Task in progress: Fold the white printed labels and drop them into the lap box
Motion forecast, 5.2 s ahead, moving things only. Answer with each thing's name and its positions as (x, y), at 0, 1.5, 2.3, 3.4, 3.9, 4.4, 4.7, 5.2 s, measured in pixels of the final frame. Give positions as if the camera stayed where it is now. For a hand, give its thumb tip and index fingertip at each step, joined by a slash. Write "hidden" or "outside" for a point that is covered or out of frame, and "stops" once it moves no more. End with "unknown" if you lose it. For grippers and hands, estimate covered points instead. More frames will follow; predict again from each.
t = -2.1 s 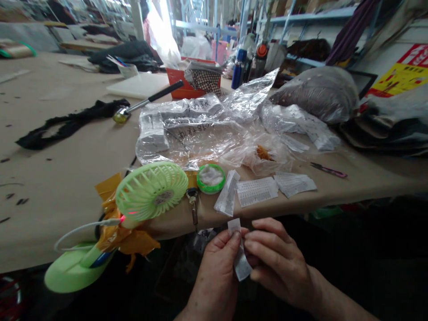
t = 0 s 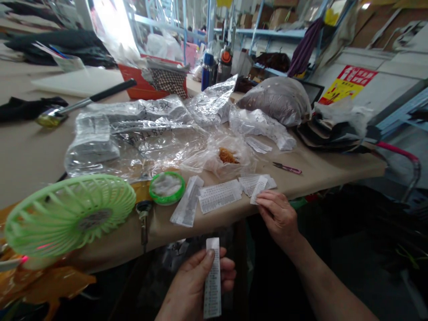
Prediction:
white printed label set: (213, 277) (200, 293) (193, 306) (175, 312) (152, 285) (149, 275) (149, 272) (148, 268)
left hand: (222, 252)/(222, 253) (208, 263)/(217, 274) (207, 274)/(215, 278) (185, 277)/(194, 290) (160, 285)/(170, 291) (142, 273)/(152, 275) (141, 270)/(151, 272) (138, 265)/(149, 268)
right hand: (260, 206)/(254, 202) (208, 259)/(211, 254) (199, 279)/(190, 261) (182, 276)/(183, 267) (155, 279)/(161, 284) (154, 266)/(155, 270) (154, 261)/(154, 266) (154, 256)/(153, 262)

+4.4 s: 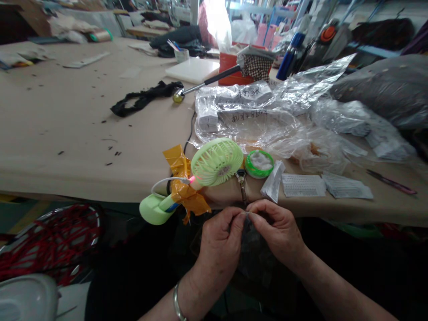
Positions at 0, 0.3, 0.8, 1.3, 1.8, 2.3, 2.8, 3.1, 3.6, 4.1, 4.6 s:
white printed label set: (247, 219) (247, 217) (246, 214) (245, 229) hidden hidden hidden hidden hidden hidden hidden
white printed label set: hidden hidden hidden hidden (278, 192) (281, 229) (281, 235) (289, 236) (293, 241) stops
left hand: (243, 216)/(249, 221) (243, 213)/(248, 218) (239, 209)/(246, 215) (241, 222)/(245, 220) (260, 224)/(264, 228) (291, 214)/(292, 218) (288, 218)/(293, 222) (299, 220)/(301, 223) (306, 224)/(304, 229) (303, 223)/(300, 228) (304, 224)/(300, 230)
right hand: (251, 215)/(248, 218) (251, 211)/(249, 216) (251, 208)/(249, 212) (274, 216)/(272, 212) (286, 203)/(280, 201) (299, 231)/(293, 220) (309, 209)/(303, 208) (300, 245)/(293, 250) (301, 250)/(295, 257) (331, 223)/(334, 204) (355, 209)/(349, 202)

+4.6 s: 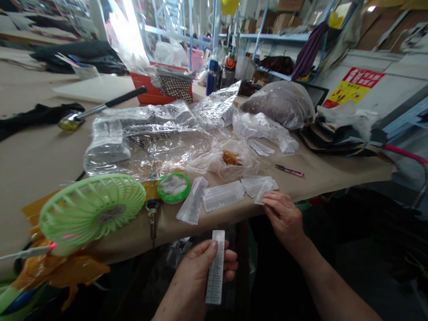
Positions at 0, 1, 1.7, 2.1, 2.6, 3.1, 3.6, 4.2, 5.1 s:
white printed label set: (215, 267) (206, 271) (214, 293) (206, 285) (185, 295) (160, 269) (156, 263) (157, 259) hidden
left hand: (225, 240)/(226, 245) (216, 247)/(219, 251) (223, 259)/(232, 275) (214, 258)/(221, 272) (193, 263)/(202, 278) (160, 273)/(169, 271) (152, 262)/(160, 263) (150, 255)/(160, 257) (181, 265)/(188, 266)
right hand: (267, 206)/(261, 202) (217, 283)/(209, 290) (227, 276)/(212, 260) (216, 265)/(208, 242) (197, 256)/(198, 256) (165, 262)/(167, 266) (163, 254)/(162, 260) (162, 248)/(161, 253) (202, 226)/(195, 223)

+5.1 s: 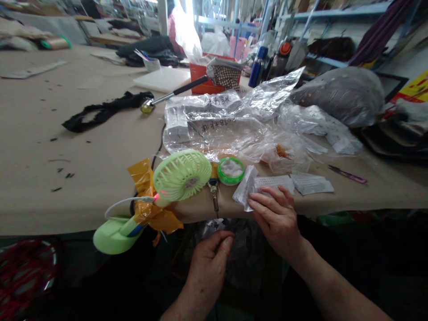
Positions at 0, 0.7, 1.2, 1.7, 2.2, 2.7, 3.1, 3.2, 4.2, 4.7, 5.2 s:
white printed label set: (248, 198) (250, 239) (261, 240) (266, 245) (266, 246) (271, 248) (264, 248) (262, 249) (269, 270) (254, 261) (246, 263)
left hand: (233, 238)/(237, 241) (255, 222)/(258, 225) (265, 223)/(271, 226) (275, 227)/(278, 229) (273, 227)/(273, 231) (277, 229)/(279, 234) (274, 233)/(277, 237) (272, 231)/(274, 236) (278, 249)/(283, 265) (262, 240)/(268, 253) (255, 241)/(260, 251)
right hand: (255, 209)/(250, 205) (273, 207)/(269, 195) (280, 225)/(273, 226) (276, 254)/(270, 260) (305, 207)/(310, 189) (320, 205)/(316, 200) (274, 264)/(269, 268) (272, 263)/(266, 267) (277, 256)/(263, 244) (264, 248)/(256, 227) (255, 243)/(246, 229)

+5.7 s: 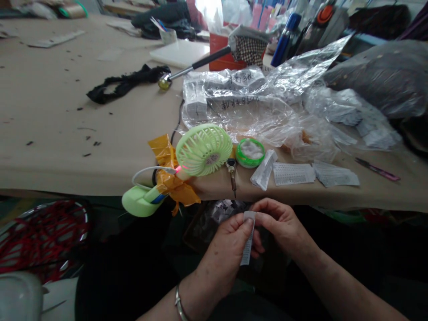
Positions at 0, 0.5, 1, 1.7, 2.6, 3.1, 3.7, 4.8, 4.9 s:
white printed label set: (248, 237) (236, 210) (235, 206) (234, 204) hidden hidden hidden hidden hidden
white printed label set: hidden hidden hidden hidden (268, 182) (266, 216) (275, 219) (279, 225) (279, 225)
left hand: (257, 219)/(261, 231) (239, 213)/(246, 215) (232, 205)/(238, 209) (228, 200)/(235, 206) (253, 212)/(257, 216) (273, 202)/(275, 205) (282, 204)/(288, 205) (288, 210)/(288, 214) (289, 210)/(289, 214)
right hand: (254, 216)/(253, 217) (242, 208)/(242, 212) (240, 202)/(240, 208) (240, 198)/(238, 202) (275, 194)/(270, 193) (288, 203)/(286, 187) (295, 211)/(289, 212) (332, 194)/(328, 184) (337, 194)/(331, 187)

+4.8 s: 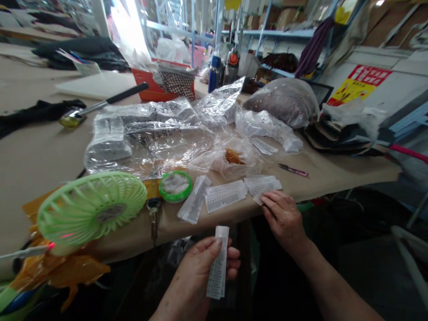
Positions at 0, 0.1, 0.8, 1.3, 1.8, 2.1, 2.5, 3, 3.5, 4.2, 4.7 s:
white printed label set: (218, 262) (218, 262) (211, 265) (213, 275) (213, 291) (203, 283) (195, 291) (171, 294) (158, 265) (157, 260) (157, 260)
left hand: (225, 240)/(228, 244) (226, 240)/(228, 244) (218, 244)/(220, 248) (220, 248)/(228, 256) (223, 260)/(229, 278) (211, 255)/(219, 270) (203, 259)/(211, 270) (179, 268)/(185, 294) (156, 267)/(165, 267) (153, 261)/(163, 262) (151, 261)/(162, 265)
right hand: (264, 207)/(259, 198) (267, 206)/(261, 201) (219, 280)/(211, 283) (230, 262)/(225, 246) (222, 271)/(209, 257) (213, 263)/(205, 241) (208, 261)/(198, 244) (178, 261)/(182, 265) (163, 259)/(164, 264) (164, 253)/(162, 256) (164, 254)/(162, 258)

